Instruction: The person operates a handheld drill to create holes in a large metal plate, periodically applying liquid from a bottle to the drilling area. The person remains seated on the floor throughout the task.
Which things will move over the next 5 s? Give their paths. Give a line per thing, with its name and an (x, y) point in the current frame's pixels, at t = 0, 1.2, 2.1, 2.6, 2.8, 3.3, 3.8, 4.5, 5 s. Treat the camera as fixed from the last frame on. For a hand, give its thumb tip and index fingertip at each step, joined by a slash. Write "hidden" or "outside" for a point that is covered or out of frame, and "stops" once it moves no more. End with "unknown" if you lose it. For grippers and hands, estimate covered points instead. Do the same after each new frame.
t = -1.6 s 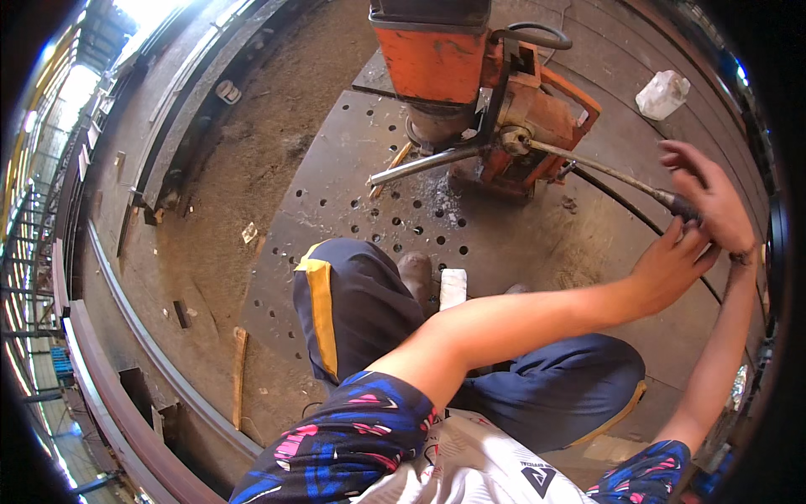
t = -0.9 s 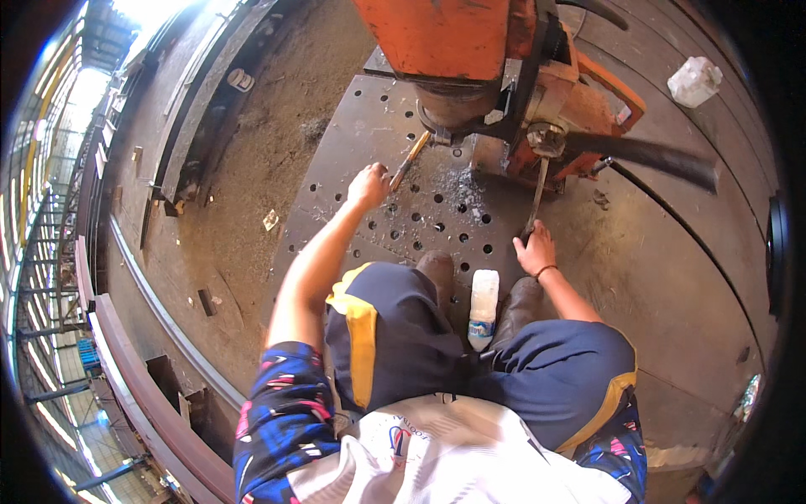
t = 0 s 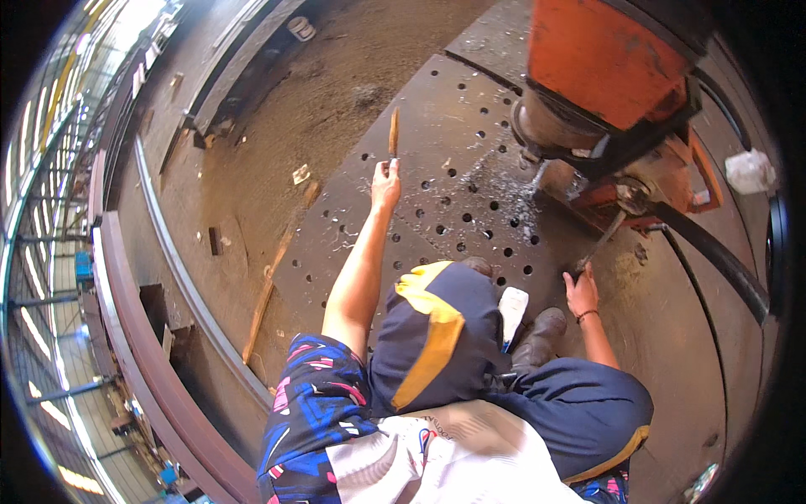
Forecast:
wooden stick: (393, 141) (374, 199) (497, 163) (459, 160) (345, 155) (504, 216) (483, 191) (493, 166) (411, 142)
drill's spoked metal feed handle: (633, 195) (640, 197) (614, 189) (617, 192) (612, 190) (617, 190) (625, 203) (622, 215) (615, 196)
left hand: (395, 161)/(391, 166) (387, 192)/(380, 203) (487, 178)/(480, 173) (442, 176)/(442, 168) (349, 157)/(352, 163) (470, 219)/(486, 209) (456, 183)/(467, 176) (478, 165)/(482, 158) (403, 157)/(398, 152)

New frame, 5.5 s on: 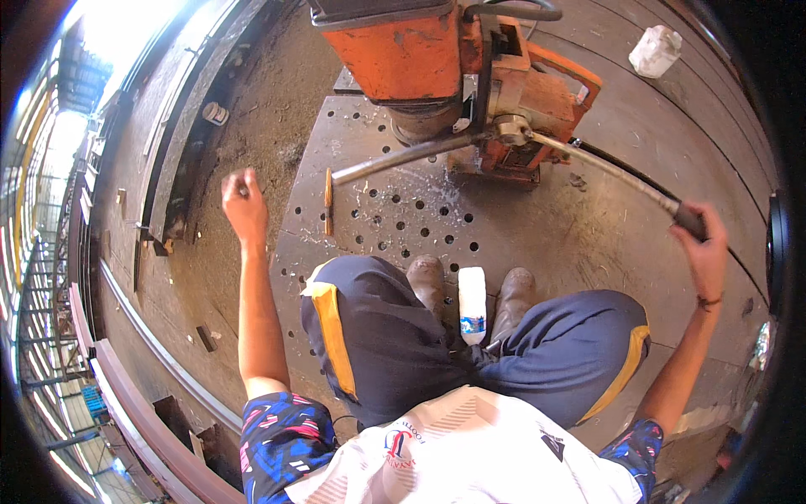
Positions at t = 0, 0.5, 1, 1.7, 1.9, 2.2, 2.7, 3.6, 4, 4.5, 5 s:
small plastic bottle with blue cap: (472, 306) (472, 306) (472, 306) (491, 284) (502, 257) (492, 241) (434, 236) (440, 242) (445, 238) stops
drill's spoked metal feed handle: (511, 130) (513, 159) (514, 127) (514, 130) (508, 128) (507, 128) (486, 124) (497, 126) stops
left hand: (252, 171)/(249, 175) (251, 20)/(373, 35) (320, 171)/(320, 178) (398, 212)/(378, 207) (397, 213)/(381, 201) (399, 213)/(386, 198) (384, 213)/(372, 206) (396, 211)/(382, 206) (396, 210)/(383, 205) stops
right hand: (677, 230)/(688, 209) (335, 76)/(318, 32) (486, 289)/(473, 269) (491, 285)/(485, 278) (513, 272)/(515, 248) (479, 246)/(489, 245) (427, 238)/(440, 235) (429, 241)/(446, 243) (431, 239)/(454, 240) stops

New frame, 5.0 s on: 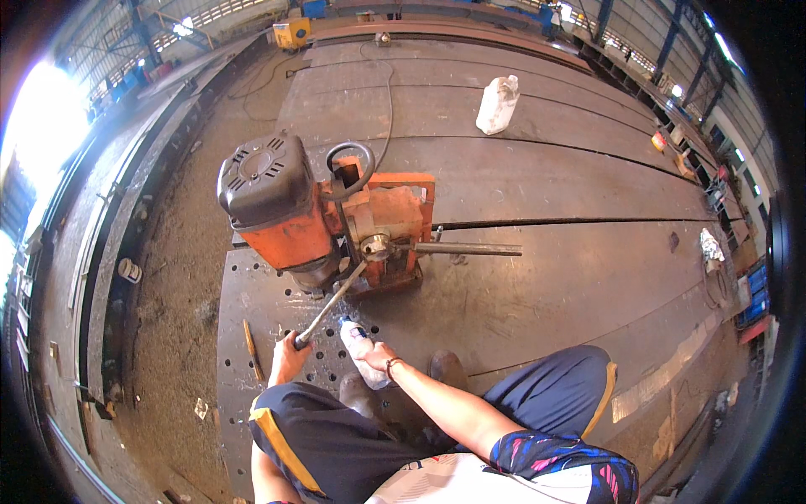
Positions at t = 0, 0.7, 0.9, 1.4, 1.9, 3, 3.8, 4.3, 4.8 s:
drill's spoked metal feed handle: (375, 247) (375, 248) (373, 248) (373, 248) (378, 245) (390, 240) stops

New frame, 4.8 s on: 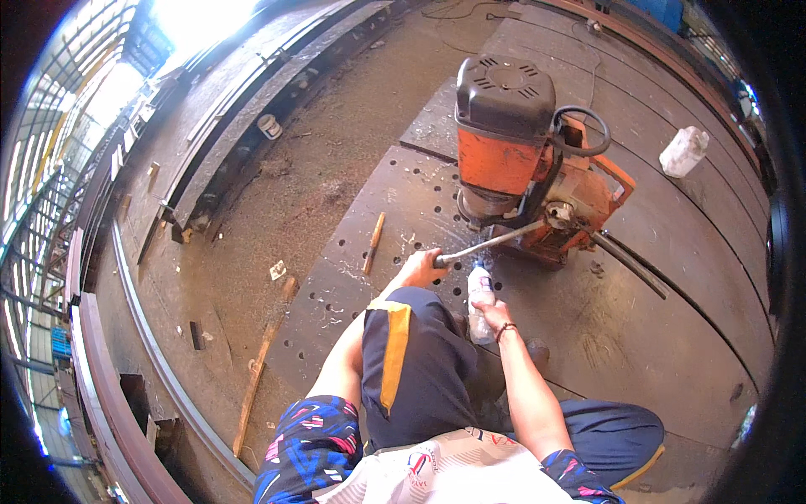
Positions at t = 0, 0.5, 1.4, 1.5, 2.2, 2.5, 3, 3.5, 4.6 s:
small plastic bottle with blue cap: (481, 302) (478, 304) (482, 305) (481, 305) (504, 278) (539, 281) (531, 313) stops
drill's spoked metal feed handle: (559, 215) (557, 215) (562, 215) (560, 214) (549, 215) (542, 213) (540, 215) (546, 214) (561, 216)
right hand: (475, 305)/(481, 304) (471, 305)/(477, 303) (473, 304)/(479, 306) (473, 304)/(479, 306) (490, 291)/(501, 274) (528, 294)/(531, 286) (518, 314)/(520, 318) (513, 317)/(515, 319) (521, 318)/(519, 320)

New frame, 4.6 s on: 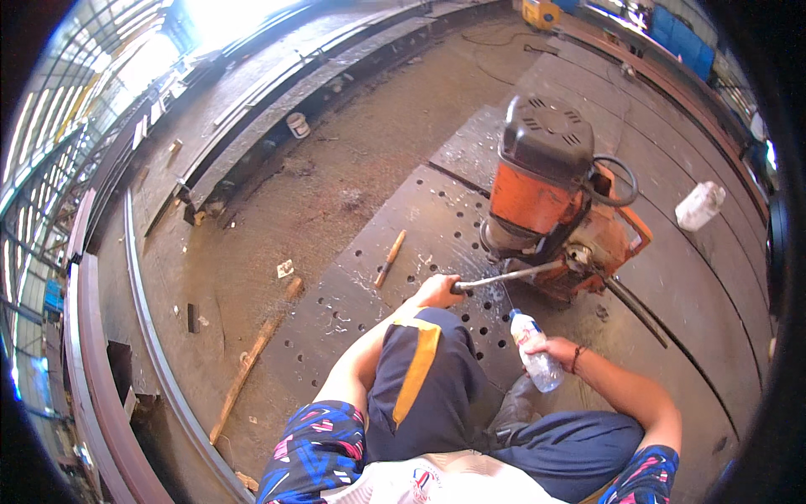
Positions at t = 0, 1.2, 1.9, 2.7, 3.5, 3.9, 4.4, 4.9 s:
small plastic bottle with blue cap: (535, 352) (536, 351) (536, 351) (535, 349) (534, 349) (505, 327) (470, 318) (461, 317)
drill's spoked metal feed handle: (578, 258) (577, 258) (578, 257) (579, 256) (577, 256) (578, 257) (545, 240) (534, 232)
left hand: (463, 297)/(456, 288) (467, 295)/(461, 289) (467, 297)/(463, 289) (467, 298)/(464, 289) (458, 294)/(453, 286) (431, 242)/(421, 229) (444, 287)/(436, 279) (454, 295)/(445, 291)
right hand: (527, 352)/(524, 354) (527, 352)/(525, 356) (528, 351)/(526, 354) (528, 347)/(522, 349) (525, 347)/(522, 350) (493, 322)/(495, 326) (461, 312)/(468, 308) (447, 312)/(455, 309)

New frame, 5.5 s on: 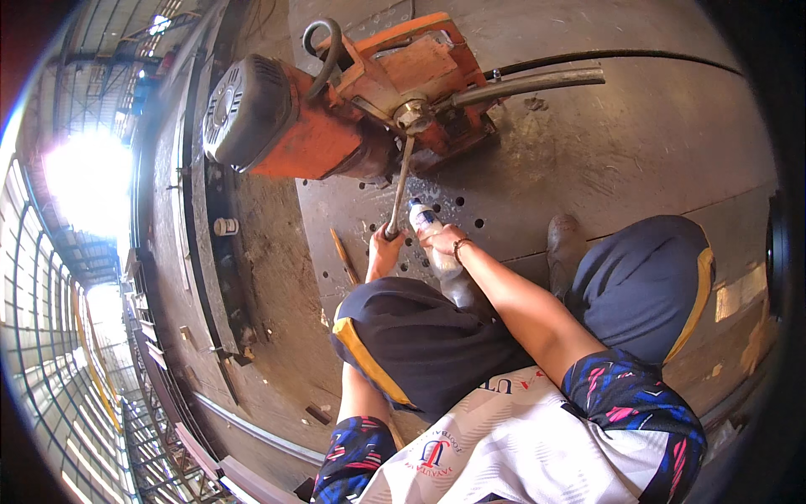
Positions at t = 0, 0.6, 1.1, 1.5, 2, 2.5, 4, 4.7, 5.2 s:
small plastic bottle with blue cap: (435, 239) (437, 242) (438, 243) (438, 242) (438, 238) (449, 235) (444, 220) stops
drill's spoked metal feed handle: (413, 116) (417, 115) (419, 114) (422, 113) (422, 113) (441, 108) (449, 91) stops
left hand: (406, 230)/(397, 234) (407, 231)/(399, 233) (409, 230)/(402, 233) (410, 230)/(403, 232) (410, 230)/(402, 234) (416, 225)/(407, 226) (417, 220)/(412, 217) stops
right hand: (421, 246)/(433, 242) (425, 247)/(436, 243) (425, 249)/(436, 246) (424, 249)/(435, 242) (422, 249)/(437, 241) (438, 245)/(450, 237) (445, 241)/(452, 234) stops

